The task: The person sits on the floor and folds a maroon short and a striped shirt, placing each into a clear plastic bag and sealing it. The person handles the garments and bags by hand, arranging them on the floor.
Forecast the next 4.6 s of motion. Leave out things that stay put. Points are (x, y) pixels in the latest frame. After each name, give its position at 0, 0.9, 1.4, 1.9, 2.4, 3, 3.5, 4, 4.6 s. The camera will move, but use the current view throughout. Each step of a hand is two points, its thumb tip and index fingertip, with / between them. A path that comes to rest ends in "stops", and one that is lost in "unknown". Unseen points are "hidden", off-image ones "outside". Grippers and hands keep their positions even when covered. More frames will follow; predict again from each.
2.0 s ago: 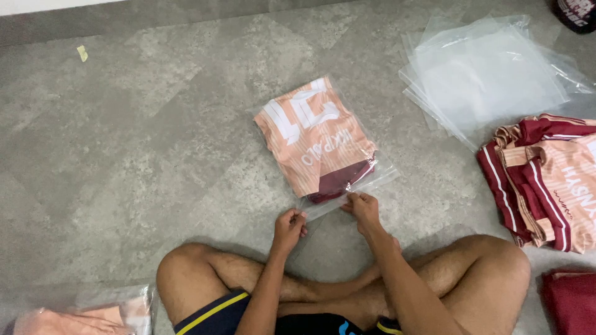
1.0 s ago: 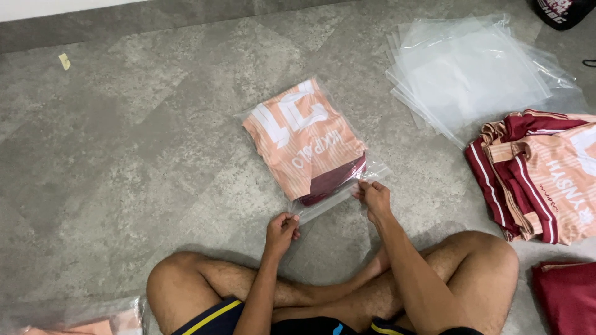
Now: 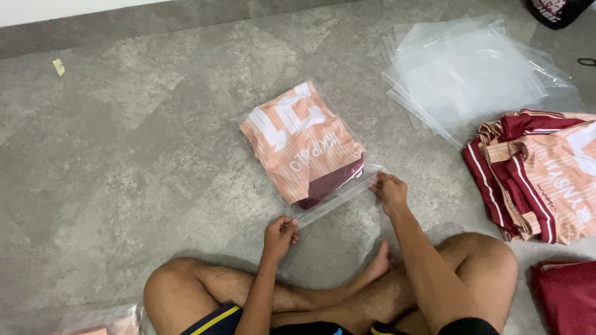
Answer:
peach striped jersey in clear bag: (305, 150) (289, 152) (293, 151) (295, 153) (298, 153) (300, 154) (305, 155) (311, 154) (314, 156)
left hand: (295, 222)/(297, 226) (331, 215)/(332, 221) (342, 206)/(342, 212) (339, 204)/(338, 209) (336, 204)/(336, 208) (332, 206)/(331, 209) (328, 209)/(330, 213) (320, 215)/(324, 219) (316, 224)/(321, 226)
right hand: (379, 171)/(378, 177) (340, 209)/(339, 213) (350, 206)/(349, 212) (352, 199)/(350, 206) (350, 201)/(352, 206) (347, 201)/(350, 208) (348, 200)/(352, 206) (350, 200)/(353, 204) (369, 186)/(370, 197)

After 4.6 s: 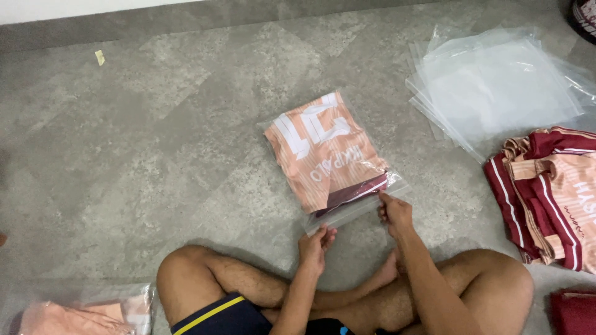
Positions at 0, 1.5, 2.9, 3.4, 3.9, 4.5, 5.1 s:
peach striped jersey in clear bag: (328, 158) (338, 173) outside outside hidden hidden hidden
empty clear plastic zip bag: hidden hidden hidden hidden hidden (457, 101) (322, 171)
left hand: (324, 225)/(329, 228) (306, 178)/(294, 182) outside outside (227, 227)/(224, 219) (306, 218)/(310, 209) (311, 228)/(313, 212)
right hand: (381, 193)/(381, 203) (375, 165)/(395, 166) (105, 307)/(85, 297) outside/(94, 334) (368, 159)/(367, 149) (433, 155)/(434, 154) (333, 244)/(331, 235)

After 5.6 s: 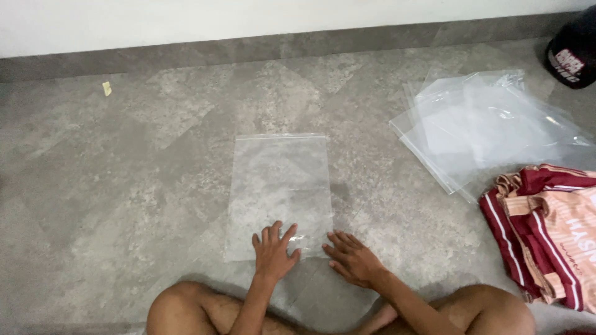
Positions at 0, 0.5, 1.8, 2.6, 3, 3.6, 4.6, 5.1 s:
empty clear plastic zip bag: (279, 197) (277, 201) (266, 214) stops
maroon shorts with number 12: outside outside hidden (295, 179) (333, 181) (355, 96) (403, 63) (350, 202)
left hand: (299, 252)/(295, 228) (300, 253)/(291, 228) (311, 222)/(307, 214) (322, 127)/(331, 106) (357, 128)/(350, 71) outside (387, 163)/(394, 134) (346, 265)/(340, 254)
right hand: (330, 265)/(323, 246) (381, 236)/(380, 218) unknown

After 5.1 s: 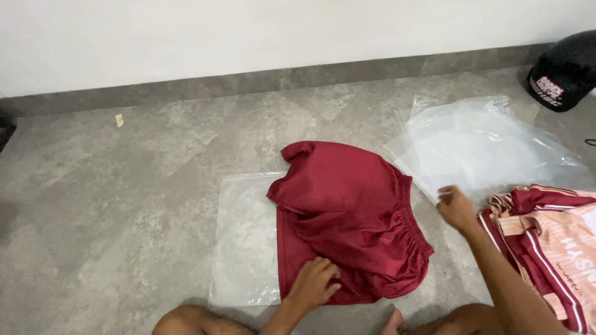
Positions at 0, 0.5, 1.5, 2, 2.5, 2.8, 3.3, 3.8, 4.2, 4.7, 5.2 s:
maroon shorts with number 12: (346, 223) (347, 216) (353, 194) (357, 199) (352, 246) (352, 246) (351, 247) (346, 192) (345, 208) (352, 224) (356, 247)
left hand: (344, 286)/(339, 276) (286, 288)/(283, 290) (304, 173)/(294, 163) (287, 201)/(284, 195) (299, 217)/(298, 211) (294, 203)/(293, 206) (290, 206)/(284, 202) (279, 170)/(275, 164) (272, 245)/(281, 240) (270, 228)/(273, 220) (271, 189)/(271, 184)
right hand: (439, 205)/(441, 194) (438, 279)/(419, 248) (418, 209)/(425, 203) (431, 237)/(418, 229) (390, 209)/(388, 205) (386, 208)/(385, 200) (390, 205)/(395, 198) (428, 179)/(422, 168) (424, 235)/(420, 231) (444, 230)/(441, 227) (437, 201)/(446, 212)

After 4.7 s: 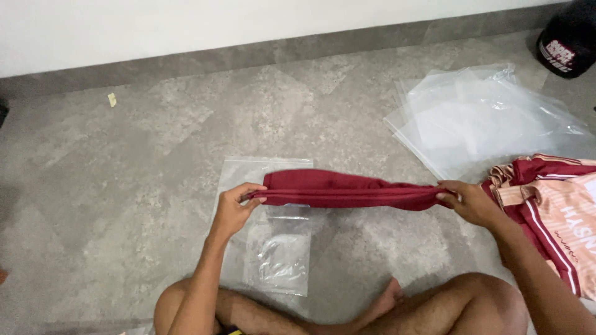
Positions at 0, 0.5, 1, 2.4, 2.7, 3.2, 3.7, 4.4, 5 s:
maroon shorts with number 12: (346, 192) (350, 215) (343, 213) (336, 221) (342, 220) (341, 219) (345, 220) (310, 219) (306, 228)
left hand: (264, 197)/(266, 189) (263, 159)/(264, 154) (274, 172)/(275, 167) (367, 207)/(357, 185) (371, 207)/(362, 185) (368, 206)/(361, 185) (363, 203)/(358, 188) (265, 203)/(285, 193) (280, 191)/(275, 182)
right hand: (438, 195)/(436, 193) (432, 167)/(441, 177) (401, 181)/(400, 173) (412, 186)/(429, 180) (426, 195)/(426, 182) (431, 194)/(424, 194) (421, 194)/(433, 190) (259, 194)/(270, 181) (300, 192)/(295, 178)

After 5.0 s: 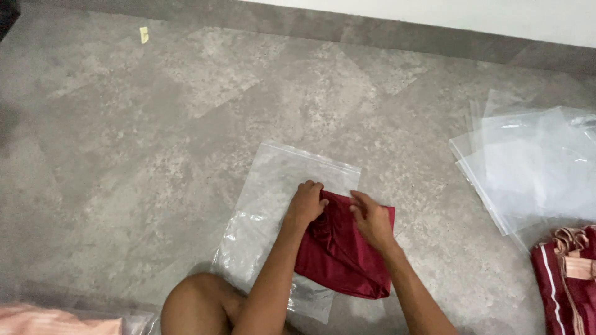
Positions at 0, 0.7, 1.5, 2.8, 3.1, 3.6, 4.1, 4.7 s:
empty clear plastic zip bag: (284, 226) (284, 226) (284, 226) (347, 169) (334, 178) (311, 169) (330, 146) (336, 191)
maroon shorts with number 12: (345, 247) (393, 207) (404, 251) (457, 273) stops
left hand: (327, 201)/(322, 187) (370, 233)/(369, 220) (408, 229)/(395, 197) (356, 243)/(357, 223) (349, 236)/(353, 231) (362, 214)/(360, 210) (360, 196)/(356, 198) (321, 181)/(319, 181)
right hand: (354, 210)/(350, 191) (452, 238)/(456, 232) (388, 275)/(387, 261) (374, 234)/(374, 232) (371, 244)/(377, 241) (370, 206)/(363, 208) (370, 199)/(364, 206) (387, 241)/(385, 248)

